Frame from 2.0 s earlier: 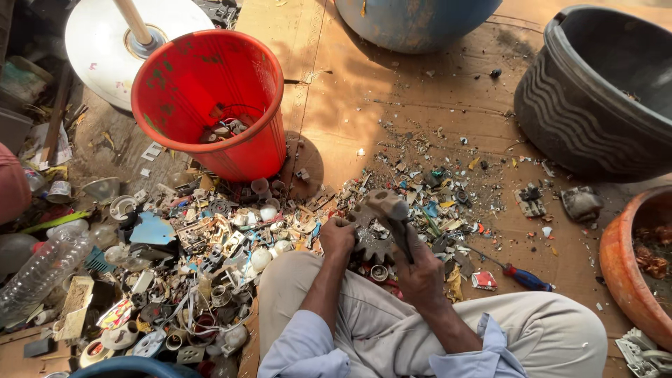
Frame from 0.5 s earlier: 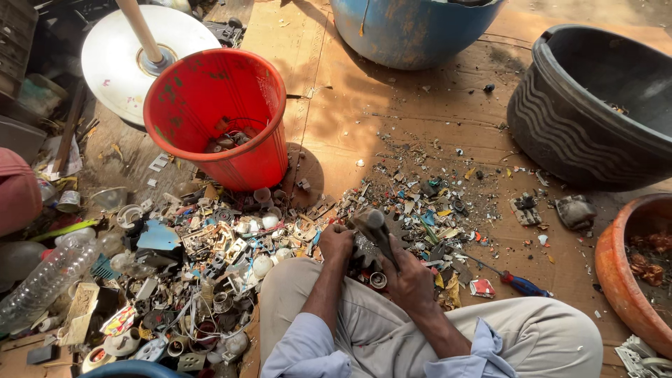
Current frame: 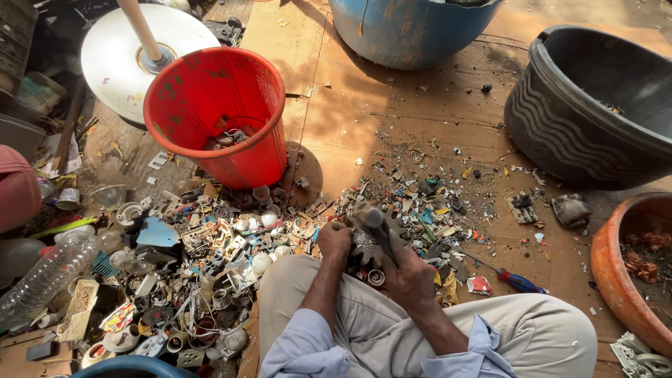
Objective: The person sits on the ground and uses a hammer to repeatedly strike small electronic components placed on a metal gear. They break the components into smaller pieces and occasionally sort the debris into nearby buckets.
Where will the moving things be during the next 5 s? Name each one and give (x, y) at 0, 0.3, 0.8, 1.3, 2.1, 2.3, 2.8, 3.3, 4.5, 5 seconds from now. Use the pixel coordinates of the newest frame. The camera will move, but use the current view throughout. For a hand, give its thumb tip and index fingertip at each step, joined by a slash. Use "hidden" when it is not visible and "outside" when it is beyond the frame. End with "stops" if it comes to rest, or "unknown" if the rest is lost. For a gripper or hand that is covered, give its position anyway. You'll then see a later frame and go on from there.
metal hammer: (381, 235) (375, 239) (379, 238) (382, 239) (399, 245) stops
small dark electronic component: (350, 229) (349, 229) (351, 231) (352, 233) (360, 250) (348, 241) (354, 237) (347, 239) (394, 259) (390, 257)
small copper piece: hidden hidden hidden hidden hidden hidden (365, 231) outside hidden hidden
left hand: (348, 232)/(346, 233) (346, 230)/(345, 231) (349, 233)/(347, 232) (349, 235)/(346, 235) (352, 244)/(356, 239) (335, 236)/(337, 229) (344, 234)/(348, 228) (344, 232)/(348, 228) (392, 258)/(393, 256) (386, 258)/(390, 255)
right hand: (384, 254)/(392, 234) (380, 258)/(387, 233) (380, 257)/(387, 245) (382, 256)/(389, 234) (374, 252)/(375, 243) (361, 238)/(363, 231) (363, 232)/(366, 233) outside (402, 252)/(396, 257) (398, 255)/(393, 253)

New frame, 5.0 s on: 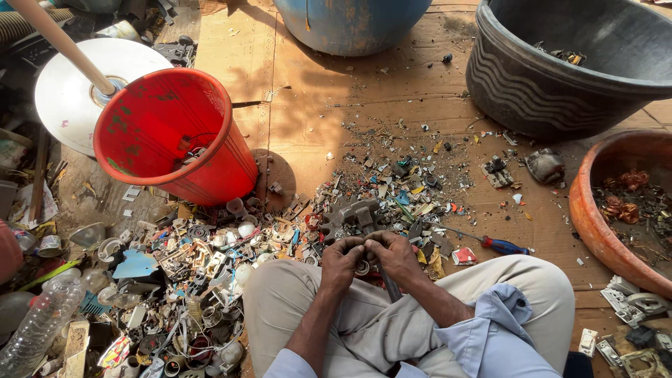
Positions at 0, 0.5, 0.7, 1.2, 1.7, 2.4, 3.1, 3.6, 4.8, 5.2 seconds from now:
left hand: (360, 246)/(364, 243) (361, 242)/(365, 237) (363, 244)/(368, 242) (365, 247)/(370, 248) (369, 254)/(370, 258) (366, 245)/(372, 246) (344, 236)/(352, 234) (355, 241)/(362, 237) (352, 238)/(356, 244) (350, 237)/(357, 241)
right hand: (370, 241)/(366, 239) (370, 240)/(366, 245) (369, 241)/(369, 235) (375, 236)/(371, 241) (390, 225)/(384, 230) (376, 237)/(372, 239) (369, 246)/(365, 236) (369, 241)/(364, 246) (380, 234)/(372, 235) (405, 214)/(399, 213)

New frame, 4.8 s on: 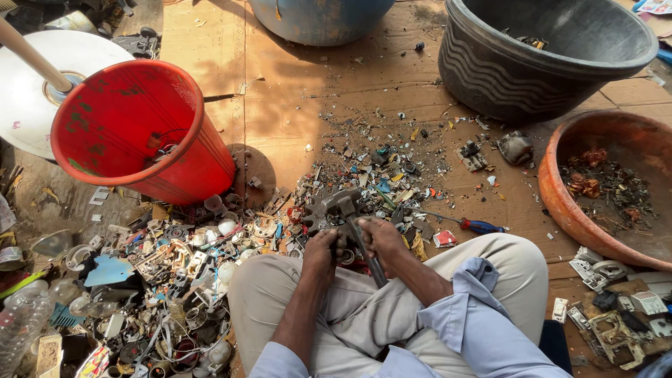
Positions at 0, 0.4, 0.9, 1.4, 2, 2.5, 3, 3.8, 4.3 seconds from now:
red-handled pliers: hidden (391, 251) (387, 239) (412, 196) (359, 245) (350, 250) (343, 254) stops
small dark electronic component: (338, 237) (339, 241) (336, 237) (337, 232) (327, 228) (326, 231) (320, 225) (322, 222) (315, 220)
left hand: (334, 230)/(339, 235) (332, 229)/(339, 233) (333, 229)/(333, 228) (325, 220)/(326, 221) (318, 219)/(319, 217) (319, 225)/(314, 227) (309, 220)/(324, 217) (315, 216)/(322, 214) (295, 214)/(310, 216)
right hand: (362, 224)/(354, 226) (385, 203)/(379, 203) (388, 245)/(399, 252) (420, 223)/(416, 221) (365, 276)/(352, 258) (360, 280)/(350, 267) (351, 278)/(353, 272) (349, 279)/(346, 272) (353, 279)/(346, 256)

